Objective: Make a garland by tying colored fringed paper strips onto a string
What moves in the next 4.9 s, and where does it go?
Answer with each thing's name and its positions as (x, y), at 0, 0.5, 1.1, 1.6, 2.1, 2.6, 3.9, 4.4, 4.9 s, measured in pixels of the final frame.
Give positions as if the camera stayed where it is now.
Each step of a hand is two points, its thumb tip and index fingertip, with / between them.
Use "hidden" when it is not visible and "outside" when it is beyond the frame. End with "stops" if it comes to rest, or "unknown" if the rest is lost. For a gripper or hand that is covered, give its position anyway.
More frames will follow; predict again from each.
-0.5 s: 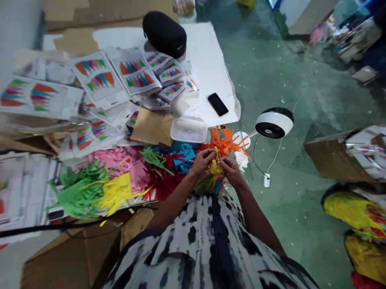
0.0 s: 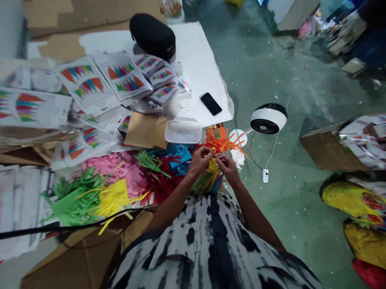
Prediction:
yellow fringed paper strip: (211, 168) (211, 170) (211, 172) (211, 173) (207, 175) (195, 178) hidden hidden hidden
string garland of multicolored paper fringes: (209, 182) (212, 183) (212, 183) (213, 184) (210, 185) (201, 187) stops
left hand: (215, 152)/(212, 154) (218, 158)/(216, 159) (221, 154)/(217, 156) (222, 154)/(218, 156) (218, 148)/(216, 151) (202, 149)/(203, 150) (201, 150)/(199, 148) (204, 151)/(205, 149) (208, 153)/(205, 155)
right hand: (216, 160)/(217, 162) (219, 157)/(220, 159) (219, 158)/(219, 160) (219, 159)/(220, 160) (221, 152)/(216, 151) (200, 160)/(202, 159) (199, 162)/(202, 163) (204, 164)/(207, 166) (205, 163)/(207, 165)

